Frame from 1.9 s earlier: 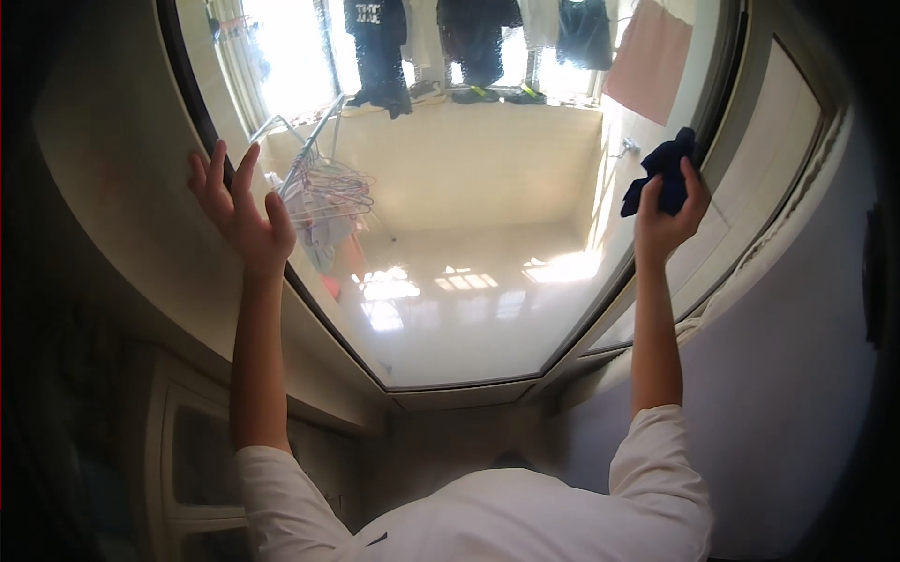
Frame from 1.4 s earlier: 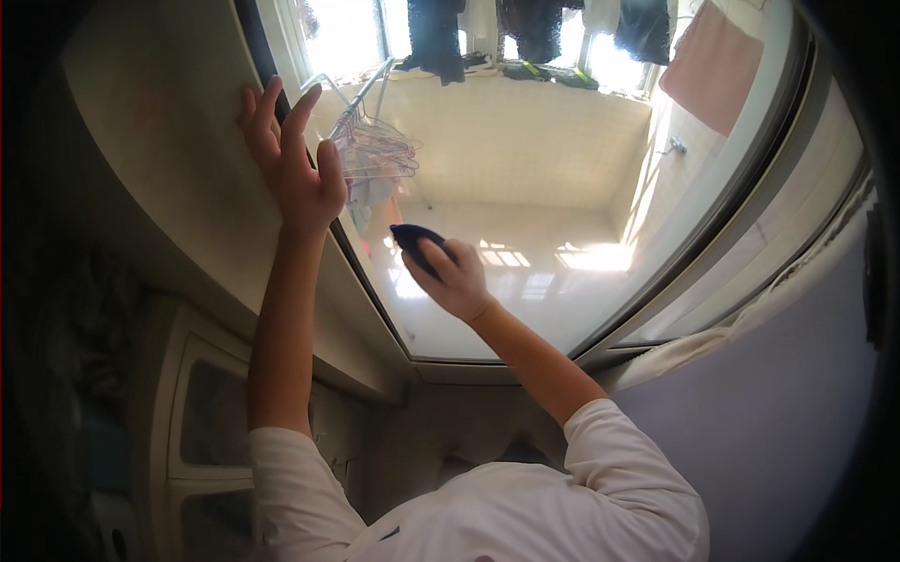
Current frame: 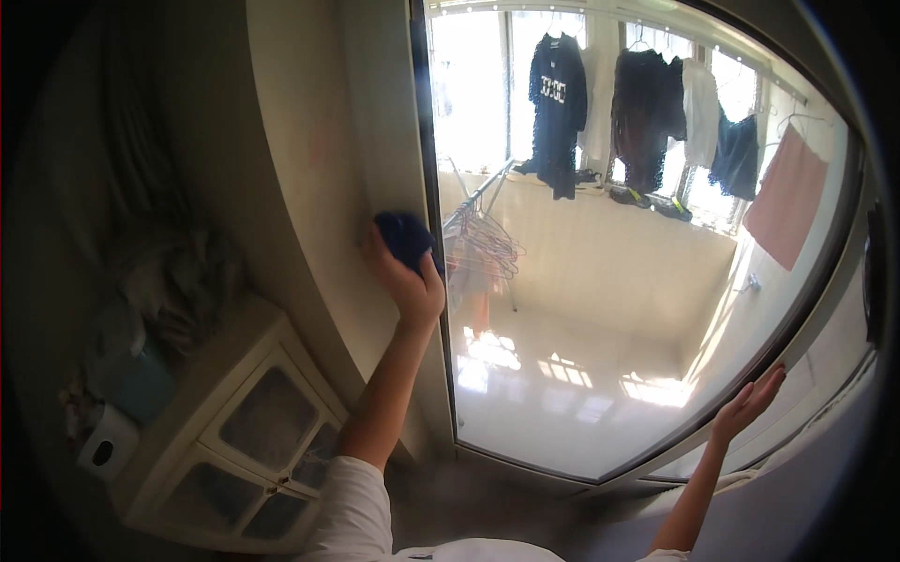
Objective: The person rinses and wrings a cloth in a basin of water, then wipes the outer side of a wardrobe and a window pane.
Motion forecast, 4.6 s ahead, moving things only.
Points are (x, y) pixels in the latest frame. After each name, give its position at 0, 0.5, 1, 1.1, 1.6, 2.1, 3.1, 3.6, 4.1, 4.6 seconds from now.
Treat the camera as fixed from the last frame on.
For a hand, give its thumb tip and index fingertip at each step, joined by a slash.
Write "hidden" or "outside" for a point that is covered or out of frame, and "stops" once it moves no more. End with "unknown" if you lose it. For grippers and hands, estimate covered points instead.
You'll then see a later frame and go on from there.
dark blue cloth: (404, 239) outside outside outside hidden hidden hidden outside hidden hidden
left hand: (426, 250)/(379, 228) outside outside outside unknown
right hand: (753, 383)/(780, 367) (745, 379)/(773, 363) (733, 376)/(763, 359) (733, 377)/(764, 361) (721, 376)/(753, 358) (727, 379)/(756, 361) (734, 373)/(766, 361) (733, 376)/(767, 365) (722, 377)/(760, 363) (720, 382)/(743, 362)

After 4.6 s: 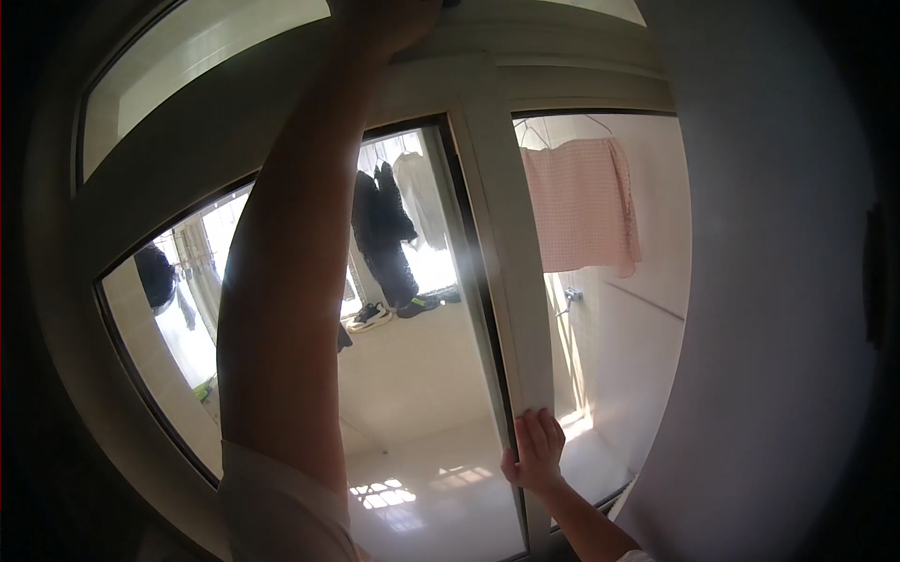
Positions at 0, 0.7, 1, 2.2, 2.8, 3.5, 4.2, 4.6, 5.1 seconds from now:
dark blue cloth: (449, 3) (455, 44) (417, 45) (411, 5) (477, 163) (574, 23) outside (258, 51) (96, 207)
left hand: outside (432, 31)/(460, 13) (384, 40)/(424, 22) outside (470, 106)/(469, 105) (266, 169)/(266, 123) (128, 270)/(109, 235) (124, 317)/(96, 289) (184, 418)/(143, 386)
right hand: (508, 447)/(516, 419) (510, 447)/(514, 419) (504, 450)/(511, 420) (507, 448)/(509, 427) (494, 436)/(520, 391) (566, 45)/(587, 18) (433, 20)/outside (267, 75)/(269, 42) (101, 204)/(95, 180)

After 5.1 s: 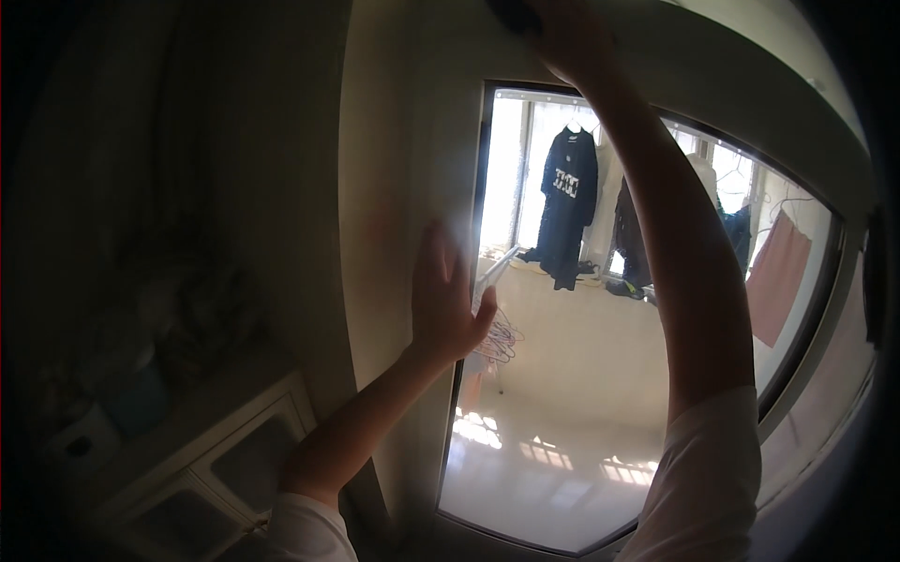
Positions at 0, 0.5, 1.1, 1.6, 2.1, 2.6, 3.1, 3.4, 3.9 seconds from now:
dark blue cloth: (513, 15) hidden hidden (427, 258) (479, 453) outside outside hidden hidden
left hand: (486, 288)/(464, 230) (489, 336)/(474, 282) (477, 342)/(467, 285) (445, 471)/(445, 430) (424, 473)/(428, 446) (541, 556)/(552, 554) outside unknown
right hand: (530, 18)/outside (486, 26)/(482, 16) (409, 88)/(408, 83) (408, 293)/(412, 289) (508, 448)/(483, 436) outside unknown

